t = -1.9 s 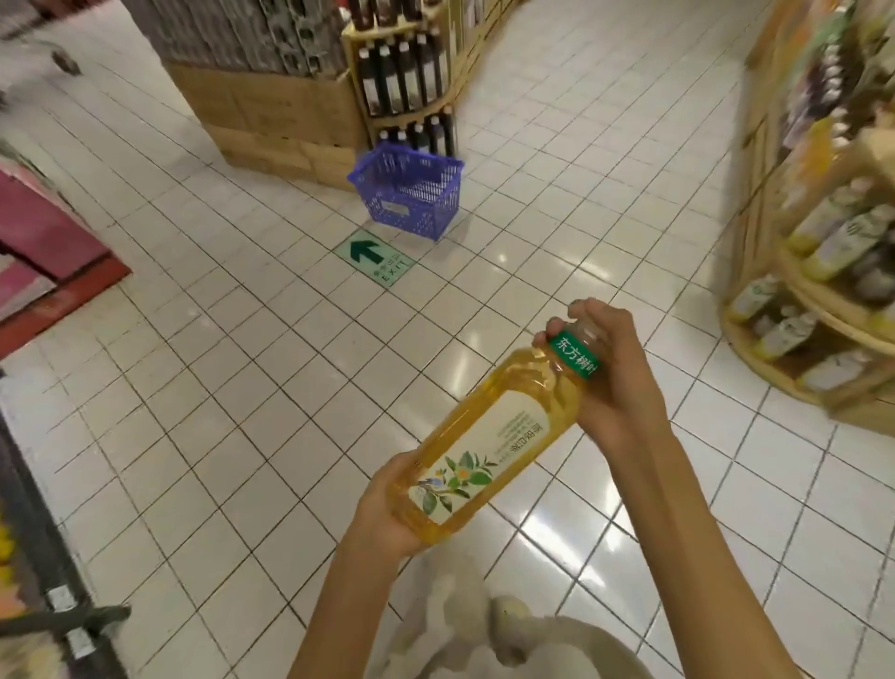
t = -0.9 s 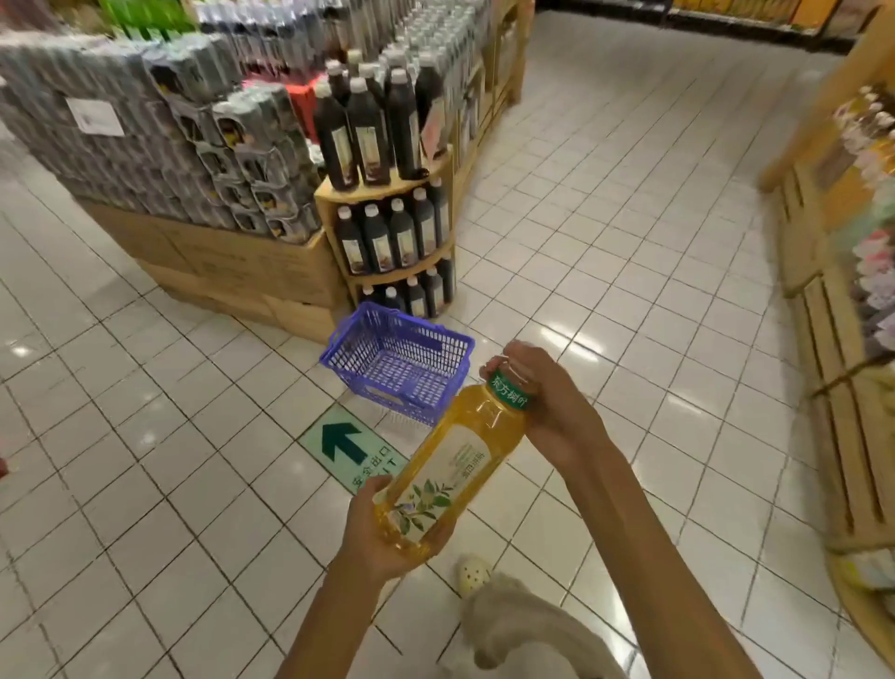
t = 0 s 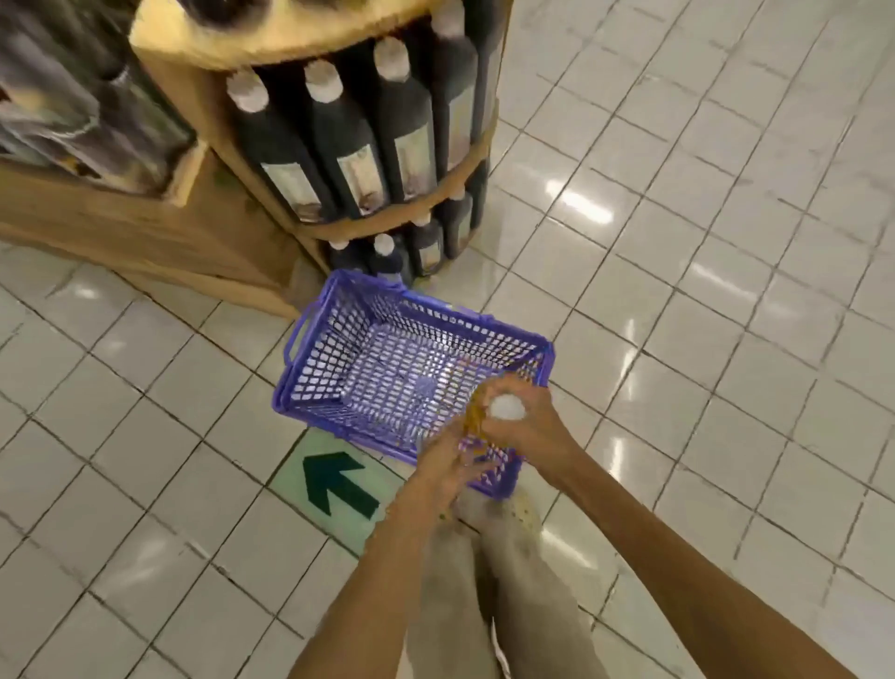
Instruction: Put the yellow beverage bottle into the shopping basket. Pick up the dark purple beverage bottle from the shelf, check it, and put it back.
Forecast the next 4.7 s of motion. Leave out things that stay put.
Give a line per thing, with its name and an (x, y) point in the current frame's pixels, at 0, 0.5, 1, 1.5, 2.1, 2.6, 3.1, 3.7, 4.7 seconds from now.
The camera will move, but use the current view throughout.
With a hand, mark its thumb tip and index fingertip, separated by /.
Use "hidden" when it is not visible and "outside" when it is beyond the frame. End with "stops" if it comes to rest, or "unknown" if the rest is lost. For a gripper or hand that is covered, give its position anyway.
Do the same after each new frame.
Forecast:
yellow tea bottle: (487, 413) (466, 417) (468, 423) (468, 423) hidden hidden hidden hidden hidden
left hand: (471, 419)/(483, 421) (451, 423)/(459, 419) (433, 403)/(432, 402) outside unknown
right hand: (471, 429)/(477, 407) (463, 421)/(462, 410) (492, 412)/(488, 399) unknown

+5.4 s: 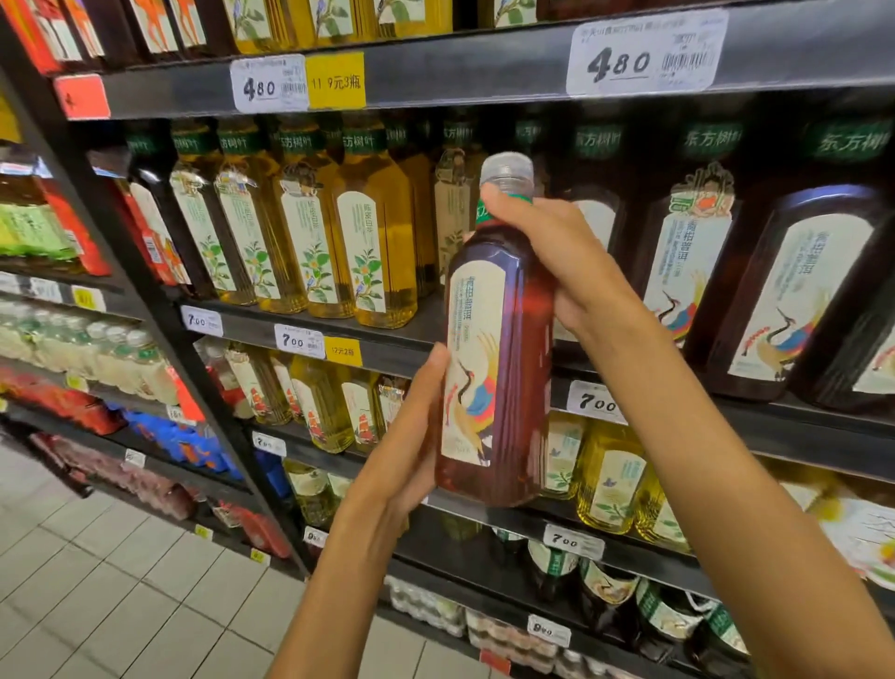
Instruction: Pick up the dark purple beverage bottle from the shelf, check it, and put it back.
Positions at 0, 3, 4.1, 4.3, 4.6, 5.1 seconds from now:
dark purple tea bottle: (495, 357) (474, 379) (487, 262) (494, 264) (498, 253) (498, 249)
dark purple tea bottle: (594, 231) (594, 231) (594, 231) (594, 231) (594, 231) (577, 257)
left hand: (451, 354)/(502, 355) (444, 386)/(484, 384) (494, 295)/(477, 271) (512, 294)/(490, 272) (512, 291)/(478, 266) (529, 333)/(475, 277)
right hand: (476, 194)/(476, 217) (434, 231)/(431, 249) (482, 118)/(495, 150) (486, 146)/(506, 180) (546, 161)/(559, 151) (573, 113)/(613, 112)

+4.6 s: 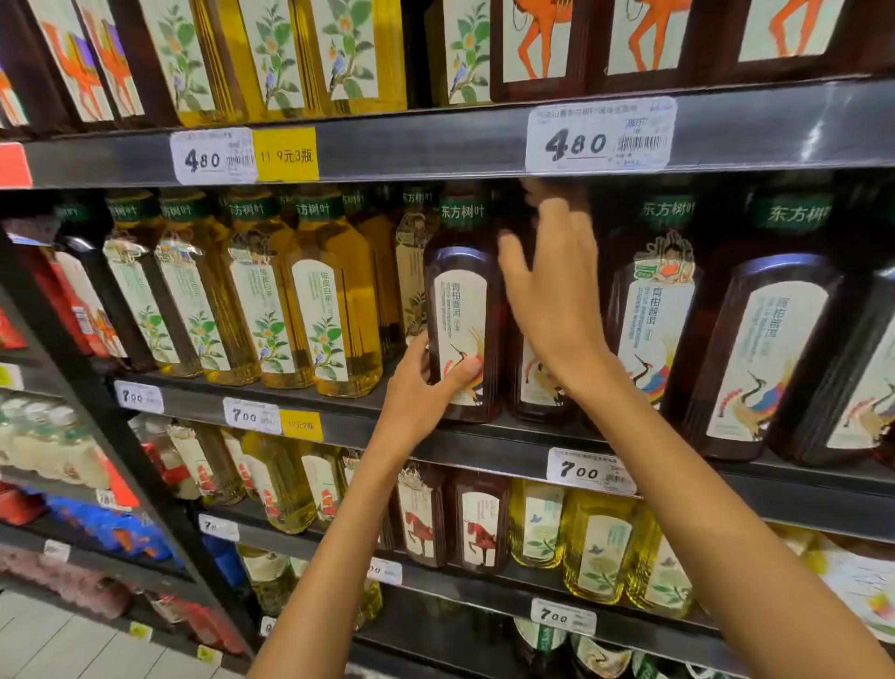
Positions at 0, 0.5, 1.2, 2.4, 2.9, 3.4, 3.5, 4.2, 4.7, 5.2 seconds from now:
dark purple tea bottle: (538, 357) (544, 330) (531, 412) outside outside outside outside outside outside outside
left hand: (482, 357)/(445, 327) (504, 403)/(443, 348) (551, 485)/(509, 408) outside outside outside outside outside outside outside
right hand: (508, 230)/(521, 220) (532, 183)/(569, 180) (541, 218)/(542, 253) outside (849, 436)/(833, 489) (836, 495)/(775, 520) (830, 512)/(775, 531) outside/(879, 565) outside outside

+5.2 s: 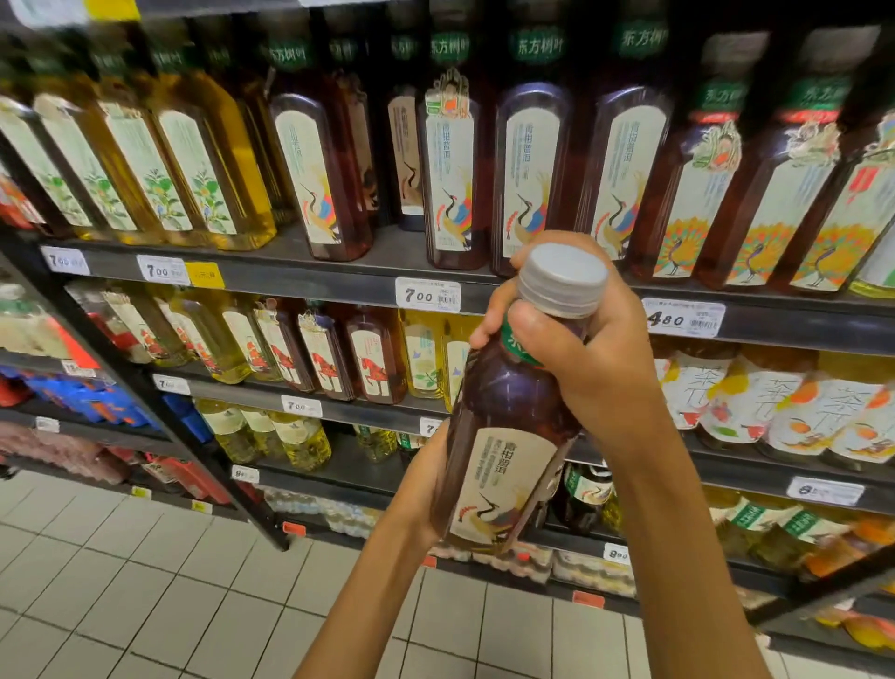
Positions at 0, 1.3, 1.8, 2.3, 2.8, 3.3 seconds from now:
dark purple tea bottle: (512, 434) (387, 180) (383, 172) stops
left hand: (474, 423)/(500, 439) (406, 215)/(370, 191) (407, 205)/(342, 167) (405, 199)/(345, 168) (417, 224)/(389, 185) (458, 221)/(419, 192)
right hand: (500, 306)/(512, 259) (343, 20)/(370, 59) (341, 72)/(392, 80) (357, 86)/(397, 98) (422, 48)/(437, 95) (416, 28)/(449, 74)

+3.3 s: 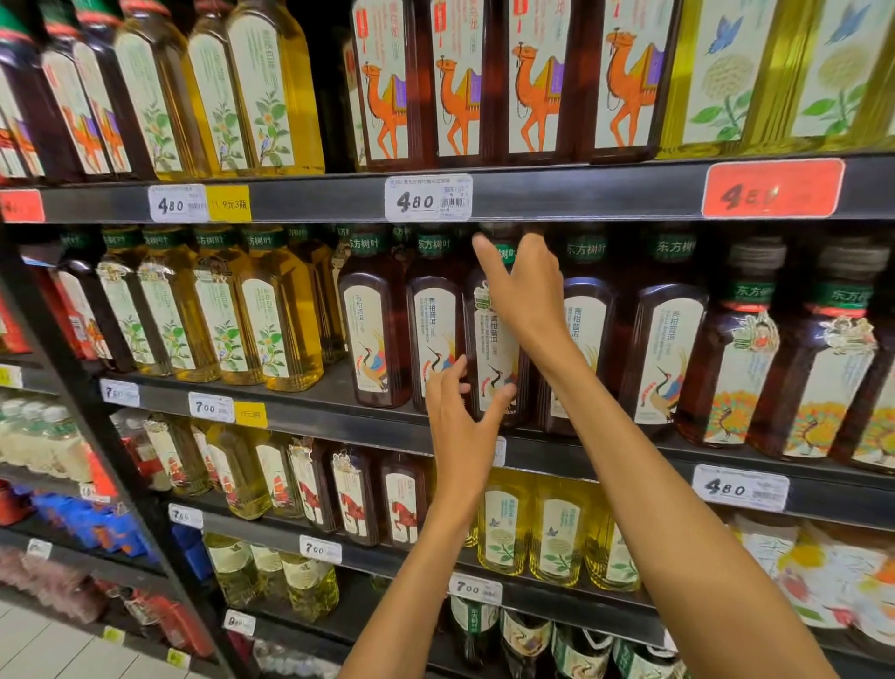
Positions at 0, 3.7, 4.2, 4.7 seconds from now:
dark purple tea bottle with neck tag: (498, 343) hidden hidden (562, 675)

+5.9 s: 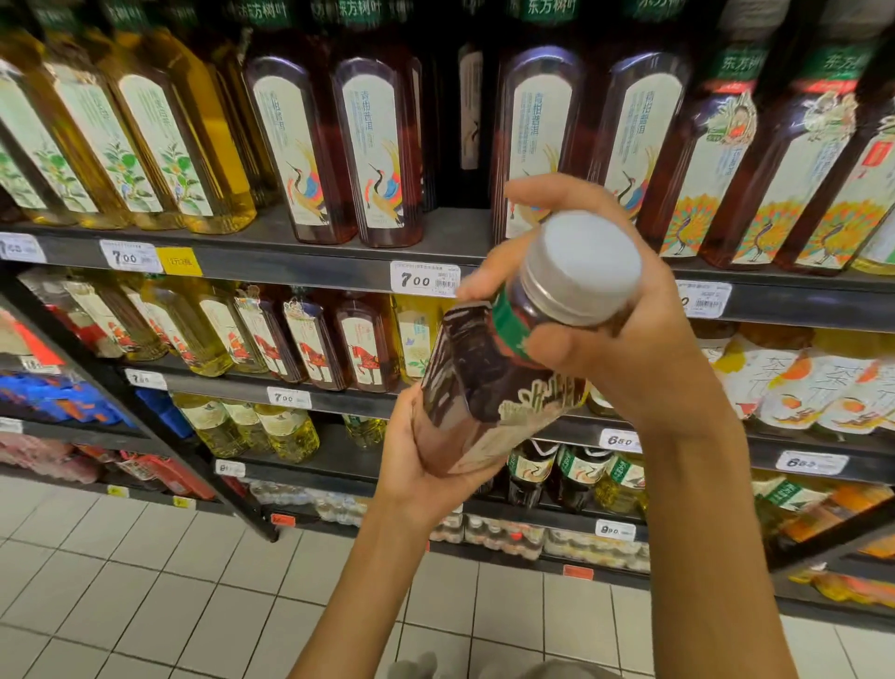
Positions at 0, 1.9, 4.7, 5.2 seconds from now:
dark purple tea bottle with neck tag: (501, 375) (531, 391) hidden (492, 358)
left hand: (441, 385)/(485, 380) (467, 391)/(528, 406) unknown
right hand: (509, 307)/(491, 200) (569, 201)/(520, 226) unknown

